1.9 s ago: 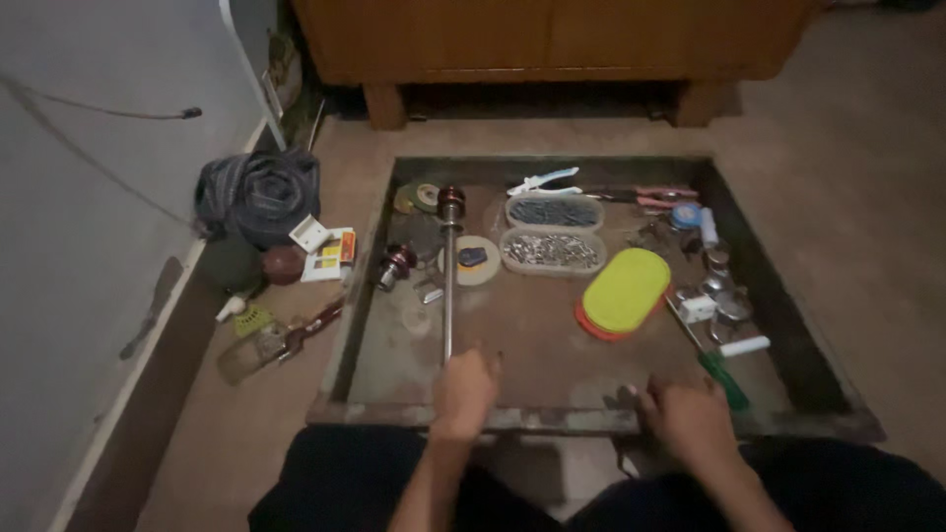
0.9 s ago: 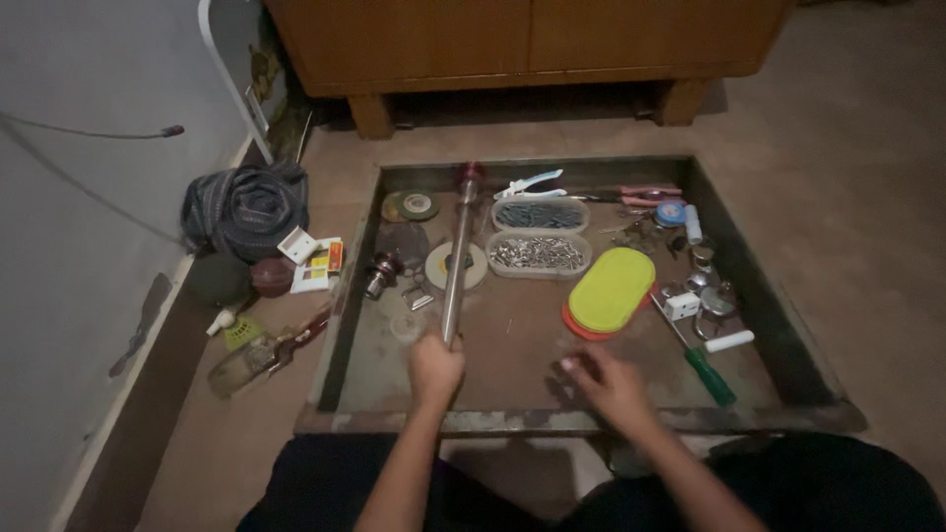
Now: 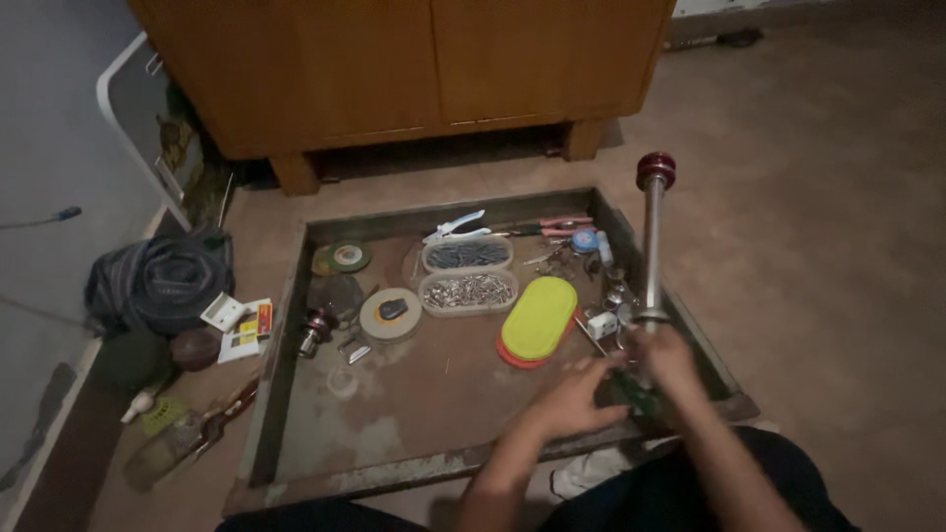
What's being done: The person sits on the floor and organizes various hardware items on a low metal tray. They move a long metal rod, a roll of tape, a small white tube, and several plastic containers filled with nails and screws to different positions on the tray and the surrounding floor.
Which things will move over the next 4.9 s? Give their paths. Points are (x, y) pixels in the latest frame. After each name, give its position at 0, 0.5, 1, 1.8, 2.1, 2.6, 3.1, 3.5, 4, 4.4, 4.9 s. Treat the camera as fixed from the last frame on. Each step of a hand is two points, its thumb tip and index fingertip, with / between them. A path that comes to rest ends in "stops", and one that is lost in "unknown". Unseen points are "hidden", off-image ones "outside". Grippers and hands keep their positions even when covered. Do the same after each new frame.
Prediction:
long metal rod with maroon finial: (653, 273) (704, 279) (705, 313) (702, 314) (702, 314) (702, 314) (705, 304) (707, 289) (749, 305) stops
green-handled screwdriver: (621, 378) (621, 378) (621, 378) (614, 360) (610, 353) (743, 272) (705, 325) (681, 300) hidden hidden hidden
left hand: (618, 410)/(608, 366) (495, 379)/(486, 380) (499, 389)/(487, 388) (498, 391)/(488, 390) (499, 391)/(488, 390) (503, 395)/(493, 391) (504, 395)/(496, 394) (505, 396)/(494, 392) (508, 396)/(497, 393) (506, 396)/(497, 392) (514, 394)/(501, 384)
right hand: (636, 328)/(633, 339) (719, 330)/(718, 319) (731, 368)/(730, 364) (619, 369)/(637, 365) (632, 370)/(634, 359) (728, 310)/(743, 309) (723, 350)/(735, 356) (705, 310)/(714, 296) (608, 333)/(618, 322) (610, 352)/(617, 353) (596, 337)/(603, 327)

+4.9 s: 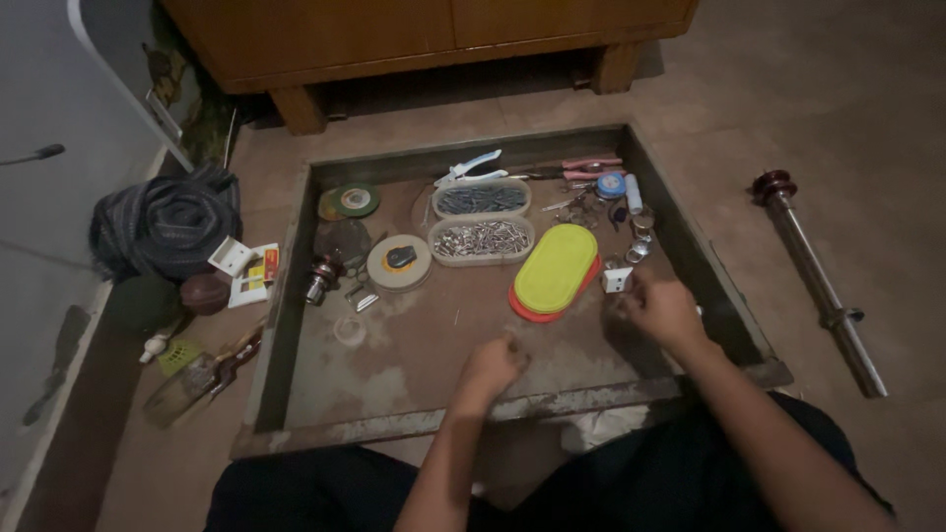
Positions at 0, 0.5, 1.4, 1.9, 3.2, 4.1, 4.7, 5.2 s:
large steel padlock: (647, 281) (526, 343) (521, 341) (522, 340) (526, 366) (225, 349) (210, 415) (206, 418)
bunch of small steel padlocks: (641, 236) (641, 236) (645, 250) (643, 277) (523, 322) (152, 337) (166, 409) (162, 436)
left hand: (531, 359)/(517, 346) (540, 350)/(540, 335) (528, 346)/(519, 344) (527, 345)/(520, 341) (542, 335)/(544, 318) (173, 327)/(195, 326) (189, 385)/(173, 406) (309, 280)/(260, 280)
right hand: (622, 303)/(631, 292) (536, 319)/(539, 303) (637, 272)/(640, 257) (644, 293)/(656, 266) (546, 327)/(534, 316) (570, 293)/(563, 289) stops

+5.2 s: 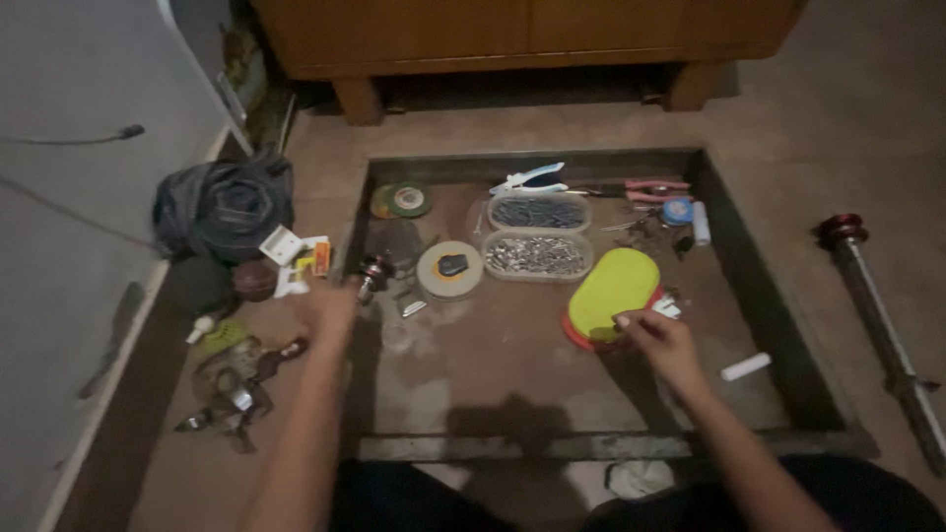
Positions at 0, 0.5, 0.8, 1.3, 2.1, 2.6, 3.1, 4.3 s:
beige tape roll with dark centre: (449, 269) (449, 269) (465, 260) (463, 271) (554, 346) (692, 287) (850, 348) (867, 352)
left hand: (354, 276)/(305, 270) (473, 300)/(444, 252) (491, 288)/(461, 229) (486, 302)/(460, 248) (562, 334)/(531, 311) (589, 344)/(557, 294) (560, 354)/(543, 331) (553, 349)/(533, 318)
right hand: (626, 324)/(619, 321) (611, 328)/(610, 322) (608, 328)/(606, 320) (613, 325)/(612, 319) (600, 334)/(578, 344) (721, 289)/(701, 283) (883, 346)/(880, 356) (608, 349)/(611, 336)

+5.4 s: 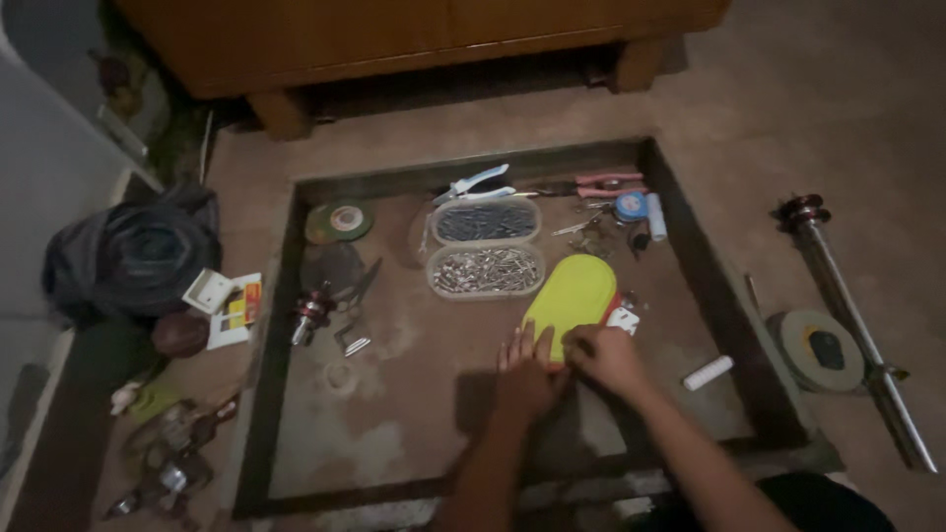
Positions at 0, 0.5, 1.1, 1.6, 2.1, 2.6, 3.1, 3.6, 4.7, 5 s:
maroon and chrome rod finial: (307, 318) (310, 304) (334, 313) (362, 330) (583, 333) (809, 289) (772, 304) (788, 302) hidden hidden
clear oval container of screws: (485, 272) (485, 272) (485, 272) (485, 272) (485, 272) (485, 272) (485, 272) (485, 272) (481, 266) (481, 294)
left hand: (565, 374)/(547, 330) (332, 338)/(302, 296) (371, 338)/(344, 302) (365, 336)/(358, 321) (584, 375)/(575, 323) (492, 376)/(478, 355) (469, 366)/(446, 349) (476, 371)/(449, 350) (488, 350)/(453, 324) (488, 348)/(448, 324)
right hand: (572, 351)/(569, 340) (580, 347)/(575, 334) (578, 346)/(574, 335) (581, 349)/(576, 340) (596, 321)/(578, 301) (774, 299)/(817, 270) (760, 313)/(773, 290) (783, 294)/(790, 283) (489, 297)/(494, 294) (478, 324)/(487, 314)

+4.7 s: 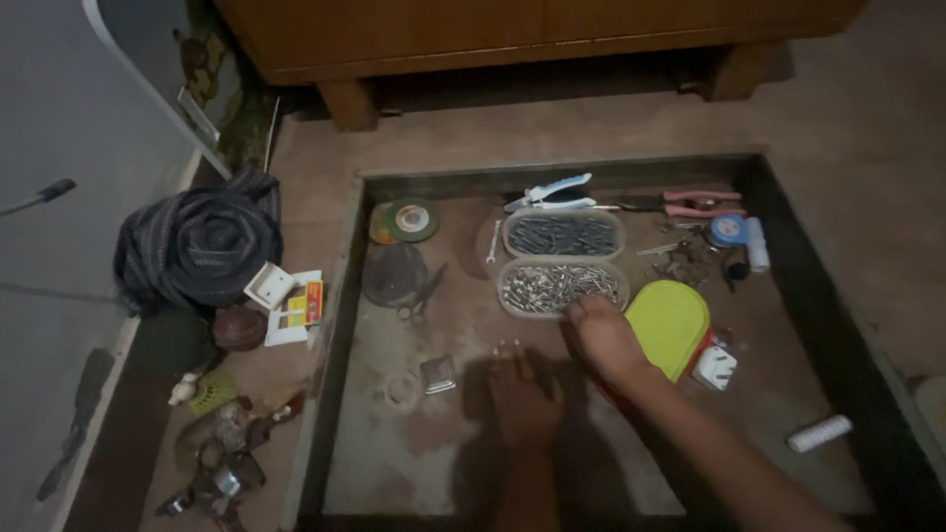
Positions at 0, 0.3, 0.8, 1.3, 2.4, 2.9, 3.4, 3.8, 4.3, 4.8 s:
clear oval container of screws: (560, 288) (558, 319) (552, 330) stops
clear oval container of dark nails: (562, 235) (562, 235) (564, 237) (567, 265) (559, 269) stops
blue and white pliers: (548, 195) (548, 195) (548, 195) (548, 195) (556, 222) (565, 219) (679, 268) (649, 389) (634, 398) (621, 450)
small amber tester screwdriver: hidden hidden (586, 212) (586, 212) hidden hidden hidden hidden (624, 439) (610, 446)
left hand: (553, 377)/(518, 345) (555, 375)/(513, 345) (559, 372)/(508, 345) (558, 373)/(505, 342) (554, 371)/(504, 346) (555, 374)/(507, 349) (556, 372)/(504, 345) (549, 367)/(519, 354) (609, 419)/(608, 406) (595, 417)/(599, 410)
right hand: (566, 323)/(571, 320) (551, 351)/(560, 340) (549, 289)/(557, 274) (548, 306)/(557, 291) (594, 232)/(597, 232) (604, 234)/(610, 230) (705, 312)/(706, 294) (669, 425)/(675, 416) (647, 412)/(653, 403) (632, 440)/(625, 438)

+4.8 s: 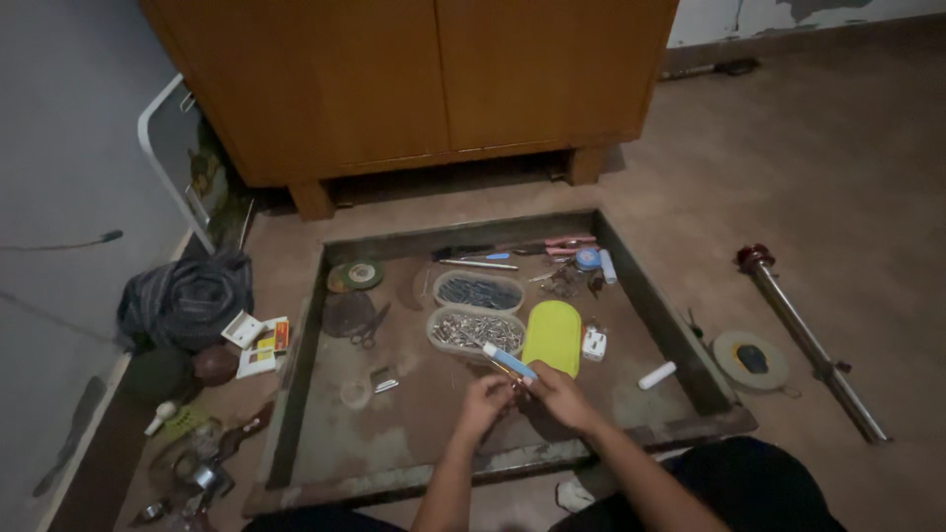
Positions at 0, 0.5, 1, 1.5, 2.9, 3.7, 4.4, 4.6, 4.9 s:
blue and white pliers: (508, 362) (530, 350) (744, 330) (738, 361) stops
small amber tester screwdriver: (511, 381) (504, 400) (486, 413) (507, 407) (536, 401) (535, 387) (753, 337) (762, 350) (768, 356)
left hand: (511, 387)/(514, 384) (483, 386)/(487, 388) (475, 394)/(475, 391) (490, 390)/(493, 390) (502, 387)/(501, 372) (490, 379)/(489, 376) (467, 396)/(455, 382) (471, 395)/(463, 385) (479, 398)/(470, 385)
right hand: (528, 380)/(525, 383) (554, 370)/(551, 361) (739, 342)/(756, 341) (680, 341)/(702, 312) (559, 404)/(555, 395) (572, 394)/(559, 381) (768, 353)/(778, 355) (788, 359)/(797, 371) (769, 357)/(781, 348)

